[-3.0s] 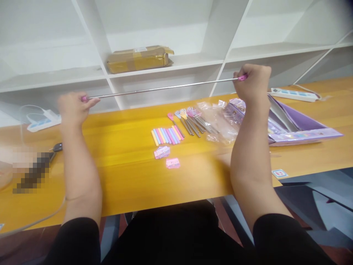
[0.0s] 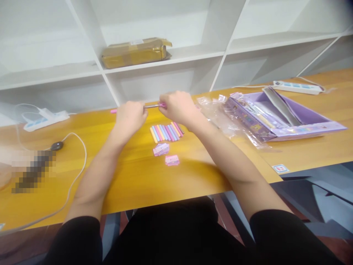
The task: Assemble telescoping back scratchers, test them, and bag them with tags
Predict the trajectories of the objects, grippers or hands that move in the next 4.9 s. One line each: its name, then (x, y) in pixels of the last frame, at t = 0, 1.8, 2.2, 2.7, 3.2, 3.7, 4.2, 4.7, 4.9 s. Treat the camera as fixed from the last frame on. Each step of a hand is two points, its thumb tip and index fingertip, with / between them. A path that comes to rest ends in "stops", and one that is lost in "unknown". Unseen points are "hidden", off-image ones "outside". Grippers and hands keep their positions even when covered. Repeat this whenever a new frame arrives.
pink telescoping back scratcher: (145, 107) (143, 106) (153, 111) (156, 102) (162, 89) (173, 71) (161, 87) (164, 88) (162, 96)
clear plastic bag: hidden hidden (199, 63) (151, 71) (132, 74) (132, 114) (122, 99) (136, 91) (129, 80)
left hand: (142, 110)/(142, 114) (142, 114)/(142, 106) (152, 125)/(152, 126) (165, 125)/(163, 117) (160, 115)/(151, 119) (135, 89)/(132, 96) (123, 88)/(121, 66) (141, 84)/(142, 85) (127, 78)/(128, 80)
right hand: (163, 105)/(163, 108) (239, 96)/(238, 94) (207, 69)/(201, 60) (150, 87)/(165, 86) (151, 93)/(156, 105) (166, 72)/(165, 88) (144, 120)/(148, 112) (162, 80)/(169, 104) (160, 94)/(177, 107)

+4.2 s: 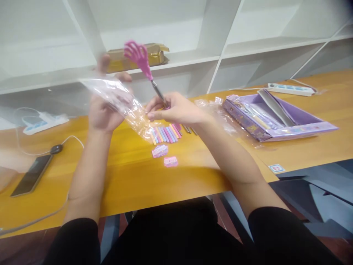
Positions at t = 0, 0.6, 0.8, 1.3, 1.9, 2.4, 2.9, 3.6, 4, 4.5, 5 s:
pink telescoping back scratcher: (158, 91) (162, 92) (159, 99) (168, 85) (168, 86) (164, 89) (161, 90) (154, 95) (145, 88) (136, 91) (122, 85)
clear plastic bag: (121, 103) (134, 95) (128, 85) (118, 80) (126, 80) (125, 80) (128, 84) (125, 86) (103, 81) (80, 77) (70, 78)
left hand: (122, 93)/(120, 72) (139, 89)/(141, 89) (126, 83)/(127, 85) (114, 71)/(113, 79) (125, 76)/(125, 78) (133, 78)/(134, 86) (141, 84)/(137, 88) (149, 85)/(150, 94) (118, 70)/(124, 79) (146, 84)/(147, 93) (129, 74)/(132, 85)
right hand: (142, 123)/(146, 115) (159, 85)/(167, 106) (157, 98)/(174, 109) (166, 85)/(180, 95) (164, 85)/(176, 94) (160, 89)/(172, 96) (156, 90)/(172, 97) (147, 95)/(166, 104) (159, 99)/(174, 108) (151, 100)/(162, 110) (158, 95)/(165, 100)

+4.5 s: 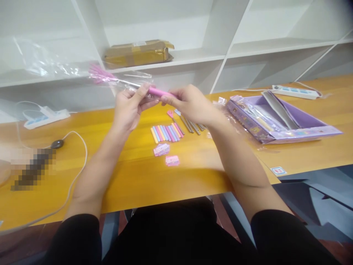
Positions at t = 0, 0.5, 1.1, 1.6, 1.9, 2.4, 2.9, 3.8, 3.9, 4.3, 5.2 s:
pink telescoping back scratcher: (141, 88) (127, 81) (117, 84) (121, 83) (118, 81) (116, 79) (130, 83) (135, 80) (135, 76) (135, 77) (137, 83)
clear plastic bag: (85, 70) (74, 71) (84, 75) (93, 64) (97, 60) (95, 61) (126, 76) (124, 61) (127, 58) (127, 58) (131, 66)
left hand: (152, 80)/(151, 90) (135, 70)/(137, 81) (156, 85)/(154, 93) (163, 99)/(159, 102) (164, 99)/(157, 104) (160, 101)/(153, 104) (154, 93)/(151, 106) (161, 111)/(155, 105) (162, 119)/(154, 103) (162, 115)/(155, 106) (157, 120)/(153, 116)
right hand: (156, 97)/(167, 108) (164, 92)/(170, 98) (158, 97)/(168, 100) (161, 113)/(159, 88) (157, 113)/(147, 91) (158, 112)/(148, 104) (158, 115)/(157, 113) (151, 109)/(163, 109) (149, 111)/(163, 109) (151, 108)/(165, 110) (159, 101)/(165, 103)

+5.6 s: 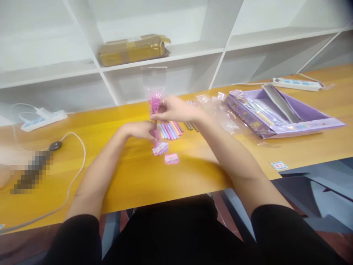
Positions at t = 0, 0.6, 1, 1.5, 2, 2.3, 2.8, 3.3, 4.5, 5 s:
pink telescoping back scratcher: (156, 120) (147, 127) (146, 126) (144, 126) (144, 126) (144, 126) (145, 127) (144, 125) (149, 126) (149, 127)
clear plastic bag: (156, 107) (144, 116) (144, 120) (142, 118) (142, 118) (143, 118) (143, 119) (142, 115) (146, 118) (148, 115)
purple printed tag: (160, 149) (160, 149) (160, 149) (158, 149) (161, 148) (161, 144) (161, 136) (160, 96) (147, 104) (153, 89)
left hand: (159, 144)/(157, 142) (142, 121)/(145, 106) (149, 121)/(142, 117) (145, 117)/(140, 114) (146, 118)/(140, 114) (146, 118)/(142, 115) (146, 118)/(142, 114) (147, 107)/(144, 103) (150, 118)/(154, 111) (154, 120)/(153, 97)
right hand: (152, 118)/(158, 119) (140, 131)/(147, 132) (168, 156)/(171, 145) (166, 153)/(160, 148) (165, 149)/(164, 146) (161, 151)/(168, 144) (163, 144)/(166, 140) (158, 97)/(158, 98) (158, 98)/(149, 99) (160, 89)/(157, 96)

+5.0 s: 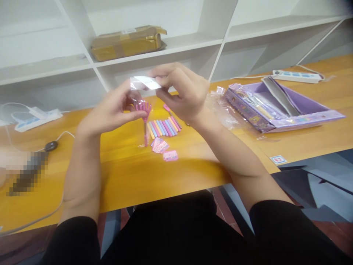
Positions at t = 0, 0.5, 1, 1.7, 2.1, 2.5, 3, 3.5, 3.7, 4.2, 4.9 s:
purple printed tag: (147, 82) (158, 59) (163, 46) (152, 64) (152, 60) (148, 67) (149, 80) (145, 88) (145, 91) (145, 90) (142, 92)
left hand: (150, 117)/(149, 92) (150, 118)/(141, 83) (152, 115)/(152, 67) (154, 117)/(151, 74) (149, 123)/(146, 58) (151, 122)/(147, 56) (153, 122)/(151, 59) (154, 123)/(152, 58) (155, 123)/(153, 60) (152, 124)/(148, 58) (152, 121)/(148, 68)
right hand: (155, 84)/(152, 91) (160, 63)/(160, 78) (165, 54)/(161, 65) (157, 67)/(163, 64) (158, 66)/(170, 63) (155, 71)/(163, 66) (160, 70)/(157, 77) (153, 85)/(146, 82) (154, 88)/(144, 85) (153, 71)/(152, 75) (151, 89)/(142, 98)

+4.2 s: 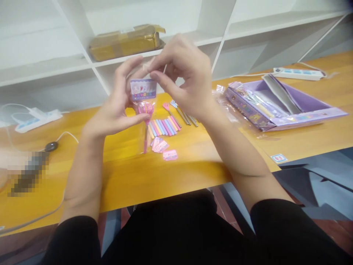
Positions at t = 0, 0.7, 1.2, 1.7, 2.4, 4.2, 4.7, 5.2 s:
pink telescoping back scratcher: (146, 126) (145, 128) (148, 127) (149, 129) (146, 129) (178, 74) (278, 75) hidden
clear plastic bag: (145, 110) (143, 116) (145, 118) (147, 121) (145, 121) (166, 67) (271, 65) hidden
purple printed tag: (143, 90) (140, 92) (138, 91) (148, 96) (148, 95) (133, 52) (255, 46) hidden
left hand: (150, 124)/(145, 57) (150, 121)/(146, 68) (151, 120)/(151, 81) (152, 120)/(159, 93) (149, 120)/(154, 96) (143, 114)/(137, 48) (130, 89)/(120, 59) (135, 93)/(123, 57)
right hand: (150, 70)/(149, 74) (149, 89)/(140, 98) (144, 92)/(143, 98) (134, 98)/(142, 88) (135, 99)/(144, 100) (190, 85)/(179, 82) (280, 44)/(279, 73) unknown

